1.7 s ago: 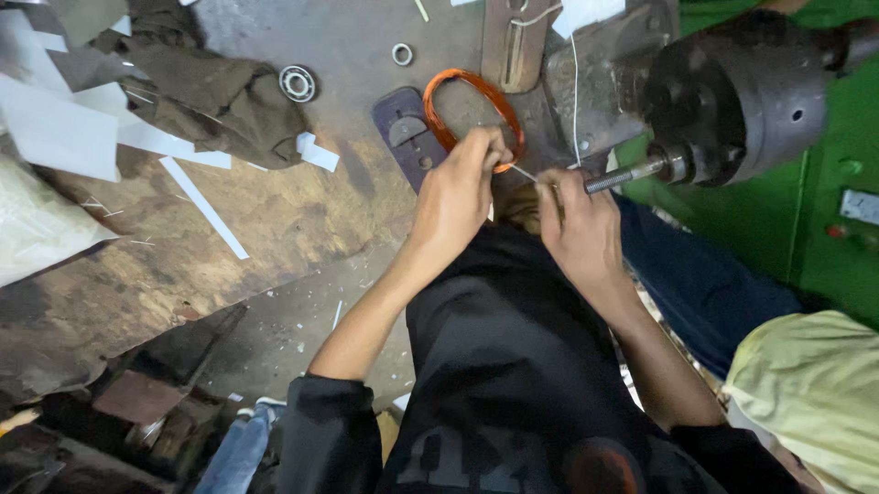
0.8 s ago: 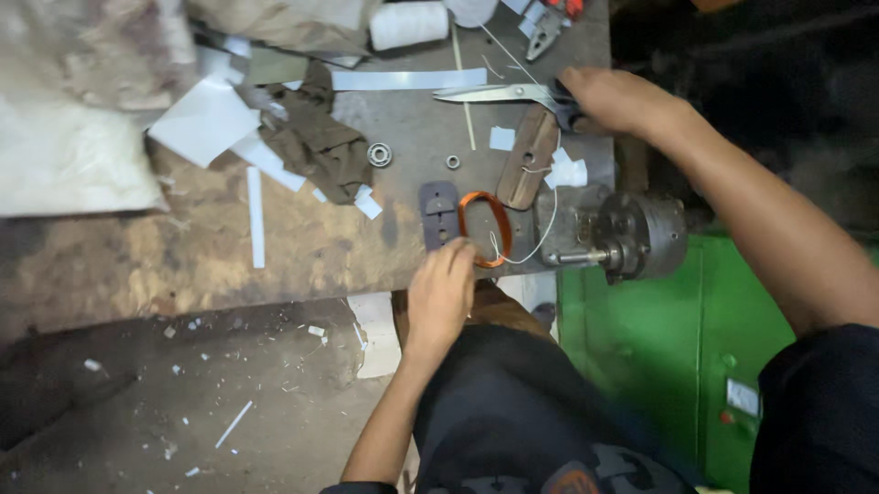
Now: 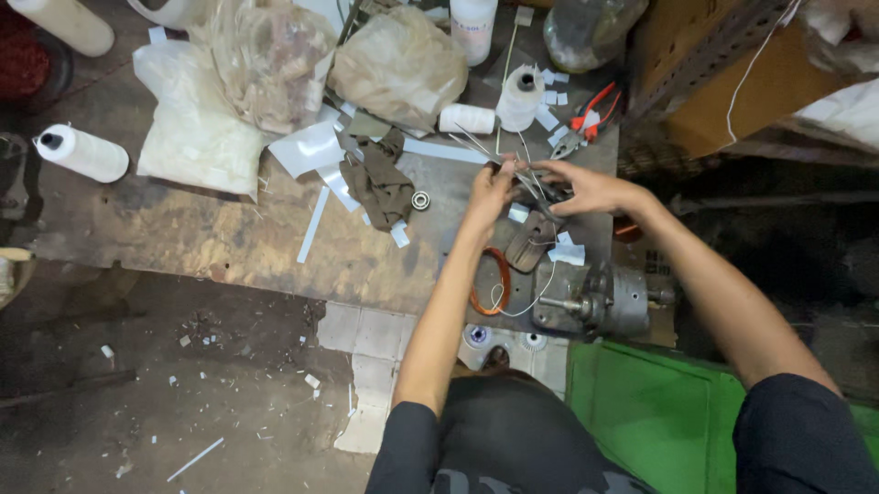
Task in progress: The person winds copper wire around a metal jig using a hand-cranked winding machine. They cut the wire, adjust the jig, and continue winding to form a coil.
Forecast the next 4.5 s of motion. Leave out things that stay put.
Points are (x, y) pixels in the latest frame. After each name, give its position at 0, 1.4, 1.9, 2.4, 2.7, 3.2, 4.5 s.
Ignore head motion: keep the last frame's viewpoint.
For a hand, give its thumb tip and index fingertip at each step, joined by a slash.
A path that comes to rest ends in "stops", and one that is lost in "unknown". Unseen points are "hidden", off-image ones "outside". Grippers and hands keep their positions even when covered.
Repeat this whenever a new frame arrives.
black-handled scissors: (519, 176) (498, 397) (525, 449) (507, 414) (495, 389) (487, 370) (544, 411)
length of white string: (541, 291) (541, 291) (518, 285) (522, 288) (523, 292) (526, 290) hidden
left hand: (507, 159)/(514, 151) (497, 391)/(498, 373) (486, 335)/(482, 324) (486, 331)/(485, 318) (476, 337)/(474, 325) (477, 345)/(475, 333) (466, 373)/(467, 365)
right hand: (552, 213)/(532, 164) (526, 455)/(506, 392) outside/(499, 451) (534, 452)/(479, 423) (524, 429)/(469, 397) (494, 424)/(465, 375) (557, 461)/(548, 395)

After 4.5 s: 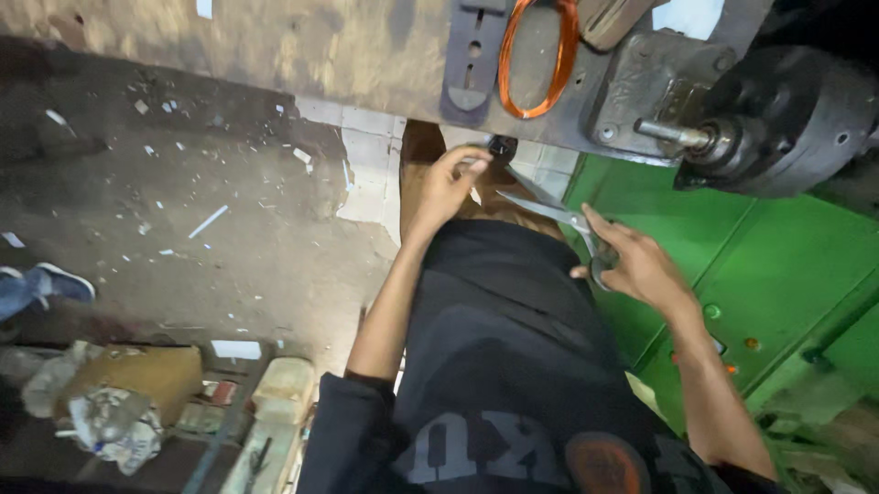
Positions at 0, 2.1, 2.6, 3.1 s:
left hand: (483, 167)/(485, 156) (542, 204)/(541, 190) (551, 168)/(544, 164) (539, 132)/(543, 106)

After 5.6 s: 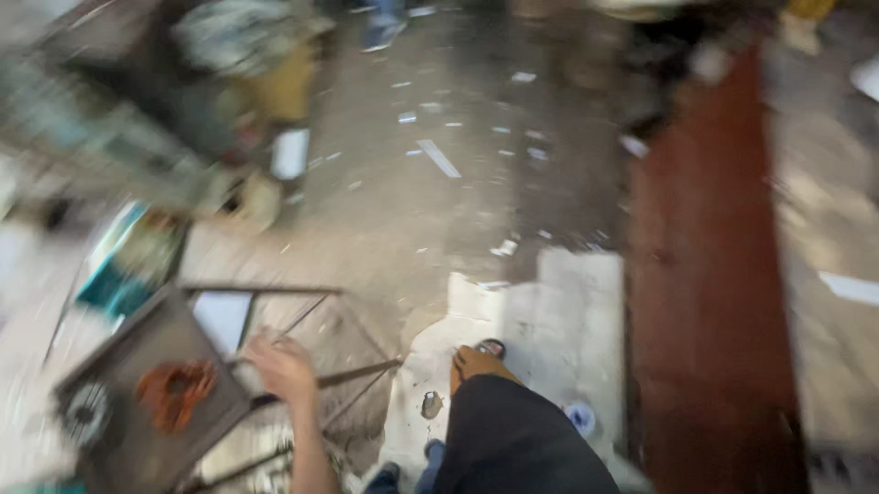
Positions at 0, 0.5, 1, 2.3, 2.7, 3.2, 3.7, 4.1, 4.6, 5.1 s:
left hand: (286, 331)/(269, 326) (864, 454)/(870, 436) outside outside outside outside outside outside outside outside
right hand: (690, 398)/(694, 399) outside unknown

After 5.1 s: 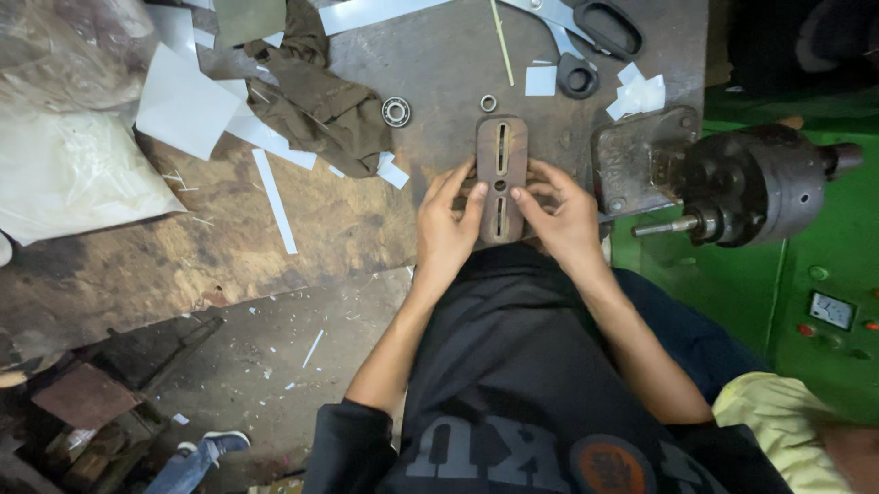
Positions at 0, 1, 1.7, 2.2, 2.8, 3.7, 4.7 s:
dark purple jig plate: (500, 185) (621, 235) (677, 172) (693, 187) (705, 197) (734, 206) (742, 215)
brown slotted jig plate: (501, 181) (579, 239) (624, 172) (640, 188) (648, 193) (681, 190) (688, 203)
left hand: (482, 187)/(472, 159) (593, 242)/(645, 206) (650, 198)/(707, 141) (647, 203)/(693, 134) (669, 220)/(684, 149) (552, 120)/(544, 81) (661, 245)/(656, 201)
right hand: (515, 195)/(527, 160) (602, 267)/(668, 242) (645, 213)/(736, 206) (648, 208)/(729, 205) (689, 278)/(766, 150) (731, 283)/(740, 212) (714, 279)/(727, 208)

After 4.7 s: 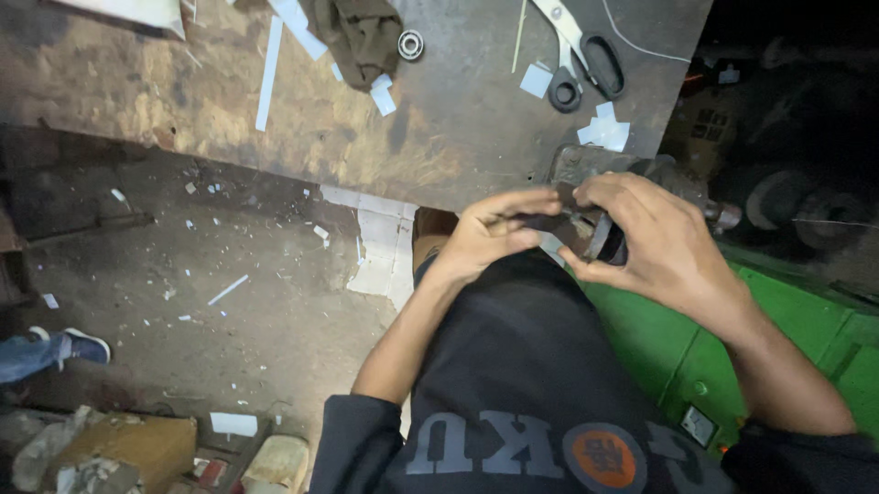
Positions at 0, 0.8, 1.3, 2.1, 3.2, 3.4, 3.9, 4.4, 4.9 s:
dark purple jig plate: (614, 240) (612, 242) (609, 241) (618, 251) hidden hidden (722, 220) (763, 169) (763, 169)
brown slotted jig plate: (588, 233) (585, 234) (583, 232) (590, 243) hidden hidden (696, 212) (724, 164) (724, 164)
small metal nut: hidden (550, 208) (551, 210) hidden hidden hidden (667, 194) (700, 159) hidden
winding machine crank handle: (724, 215) (724, 215) (724, 215) hidden hidden hidden hidden (797, 164) (803, 138)
left hand: (540, 227)/(549, 189) (554, 216)/(553, 202) (535, 211)/(548, 190) (538, 212)/(563, 215) (579, 260)/(589, 244) (575, 227)/(573, 193) (641, 198)/(640, 179) (649, 168)/(637, 161) (650, 151)/(636, 157)

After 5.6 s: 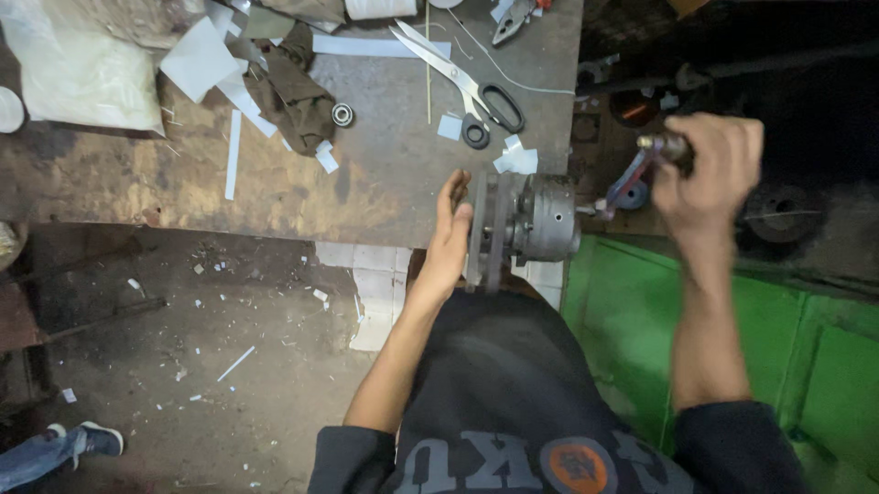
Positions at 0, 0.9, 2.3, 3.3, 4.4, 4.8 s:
dark purple jig plate: (499, 231) (499, 231) (499, 231) (488, 224) (503, 207) (503, 207)
brown slotted jig plate: (477, 229) (477, 229) (477, 229) (460, 228) (477, 207) (477, 207)
winding machine crank handle: (639, 165) (597, 227) (589, 199) (589, 199) (596, 189) (594, 190)
left hand: (465, 206)/(459, 173) (461, 210)/(464, 173) (470, 369)/(476, 358) (451, 282)/(446, 248) (450, 255)/(445, 207) (446, 243)/(449, 207)
right hand: (660, 156)/(679, 132) (574, 257)/(583, 250) outside (482, 277)/(482, 267) (588, 167)/(594, 165) (582, 183)/(587, 177)

